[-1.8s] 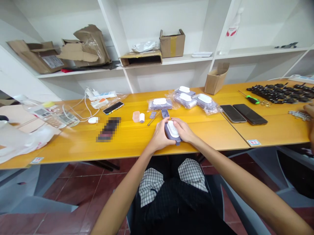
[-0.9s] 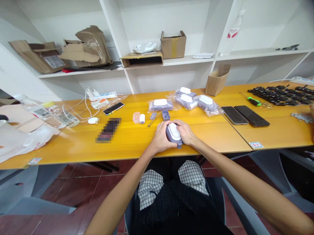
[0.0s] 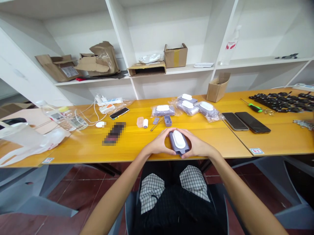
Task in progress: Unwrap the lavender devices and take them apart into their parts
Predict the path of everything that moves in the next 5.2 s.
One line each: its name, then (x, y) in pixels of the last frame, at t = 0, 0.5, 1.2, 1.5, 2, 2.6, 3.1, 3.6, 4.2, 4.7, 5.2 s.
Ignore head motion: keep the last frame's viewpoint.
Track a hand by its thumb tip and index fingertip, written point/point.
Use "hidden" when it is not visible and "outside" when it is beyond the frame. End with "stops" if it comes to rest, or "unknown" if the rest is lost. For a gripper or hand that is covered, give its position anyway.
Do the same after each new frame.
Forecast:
lavender device housing: (179, 144) (181, 145) (178, 136) (177, 134) (175, 138) (175, 140) (173, 141) (172, 142) (174, 141) (171, 139) (173, 137)
white oval cover: (179, 139) (181, 141) (178, 133) (177, 131) (174, 135) (174, 136) (173, 137) (171, 138) (173, 137) (172, 136) (174, 133)
left hand: (177, 156)/(178, 130) (178, 156)/(185, 130) (177, 145)/(185, 121) (177, 144)/(181, 120) (175, 143)/(173, 130) (175, 140)/(175, 135) (176, 151)/(172, 134) (175, 151)/(172, 135) (177, 150)/(172, 132) (175, 148)/(169, 130) (176, 146)/(170, 132)
right hand: (181, 159)/(175, 130) (179, 159)/(175, 131) (179, 145)/(171, 128) (179, 144)/(170, 126) (187, 136)/(186, 133) (184, 141)/(183, 133) (180, 139)/(177, 133) (176, 138)/(174, 141) (176, 138)/(175, 138) (173, 137)/(172, 135) (175, 133)/(174, 137)

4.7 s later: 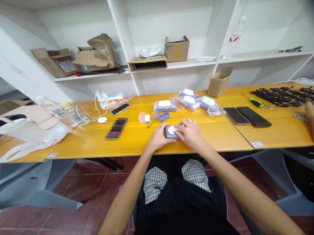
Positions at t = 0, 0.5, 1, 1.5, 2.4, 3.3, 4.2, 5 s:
lavender device housing: (173, 133) (175, 132) (179, 129) (180, 133) (181, 131) (181, 131) (185, 131) (179, 124)
white oval cover: (174, 130) (175, 128) (178, 125) (180, 129) (180, 126) (181, 127) (184, 126) (180, 119)
left hand: (177, 141)/(171, 125) (177, 140)/(172, 127) (181, 137)/(173, 123) (179, 138)/(178, 120) (180, 135)/(179, 123) (179, 136)/(178, 125) (185, 142)/(182, 126) (179, 134)/(173, 119)
right hand: (175, 131)/(174, 129) (177, 128)/(176, 131) (183, 129)/(182, 122) (183, 136)/(183, 122) (183, 136)/(176, 114) (183, 136)/(174, 120) (192, 120)/(193, 125) (190, 124)/(192, 125)

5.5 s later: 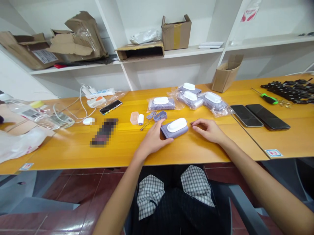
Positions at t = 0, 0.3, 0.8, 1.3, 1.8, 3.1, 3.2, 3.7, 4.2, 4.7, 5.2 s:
left hand: (172, 139)/(167, 120) (168, 140)/(168, 122) (167, 139)/(166, 121) (168, 140)/(167, 122) (169, 141)/(168, 125) (170, 141)/(169, 126) stops
right hand: (192, 127)/(192, 127) (194, 127)/(192, 129) (190, 129)/(190, 124) (182, 128)/(180, 126) (183, 129)/(183, 130) (182, 131)/(181, 132) (182, 131)/(181, 132) (179, 129)/(179, 132) (179, 129)/(179, 132) (179, 130)/(179, 131) (183, 129)/(184, 126)

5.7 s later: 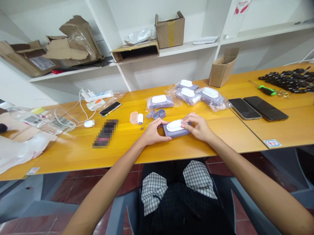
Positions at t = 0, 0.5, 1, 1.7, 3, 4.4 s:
lavender device housing: (177, 129) (178, 129) (179, 130) (177, 129) (175, 131) (168, 114)
white oval cover: (176, 125) (177, 125) (179, 125) (178, 125) (177, 126) (178, 111)
left hand: (172, 139)/(169, 126) (172, 138)/(169, 126) (171, 138)/(169, 129) (172, 138)/(169, 127) (171, 141)/(169, 127) (167, 122)/(167, 114)
right hand: (181, 126)/(182, 127) (182, 125)/(182, 123) (179, 139)/(177, 121) (181, 129)/(181, 126) (180, 126)/(180, 128) (177, 124)/(174, 114)

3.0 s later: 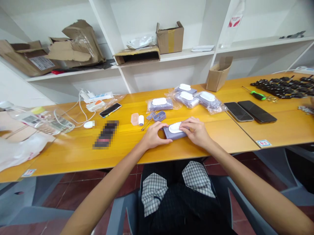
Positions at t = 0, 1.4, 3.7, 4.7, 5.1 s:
lavender device housing: (176, 132) (169, 115) (169, 111) stops
white oval cover: (177, 127) (178, 113) stops
lavender device with white oval top: (185, 89) (185, 89) (184, 87) (191, 134) (174, 134)
translucent pink cap: hidden hidden hidden (169, 133) (156, 133)
left hand: (171, 141)/(169, 128) (167, 124)/(167, 116) (161, 138)/(160, 128) (161, 137)/(159, 128) (164, 141)/(160, 125)
right hand: (180, 127)/(180, 128) (176, 125)/(174, 116) (187, 94)/(189, 87) (197, 139)/(192, 127) (179, 144)/(176, 123)

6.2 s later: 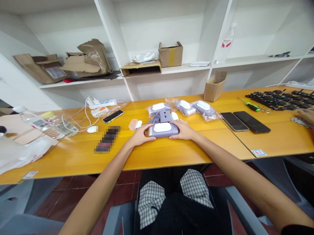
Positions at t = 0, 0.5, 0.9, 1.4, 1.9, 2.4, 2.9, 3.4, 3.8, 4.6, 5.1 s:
lavender device with white oval top: (163, 130) (162, 126) (171, 139) (171, 139) (174, 137) (173, 136) (173, 136) (176, 134) stops
translucent pink cap: (150, 131) (149, 127) (156, 142) (156, 142) (149, 140) (133, 133) (132, 134) stops
left hand: (156, 138)/(155, 125) (156, 134)/(153, 122) (160, 150)/(160, 133) (162, 152)/(160, 136) (155, 145)/(152, 134) (137, 137)/(130, 127) (132, 138)/(126, 130) (135, 136)/(128, 126) (158, 144)/(154, 135) (159, 145)/(157, 135) (161, 147)/(160, 133)
right hand: (169, 138)/(168, 123) (167, 134)/(167, 120) (177, 149)/(175, 132) (178, 150)/(176, 132) (180, 147)/(178, 130) (179, 147)/(178, 130) (179, 147)/(177, 129) (187, 139)/(187, 125) (192, 138)/(191, 128) (192, 138)/(190, 129) (190, 141)/(187, 133)

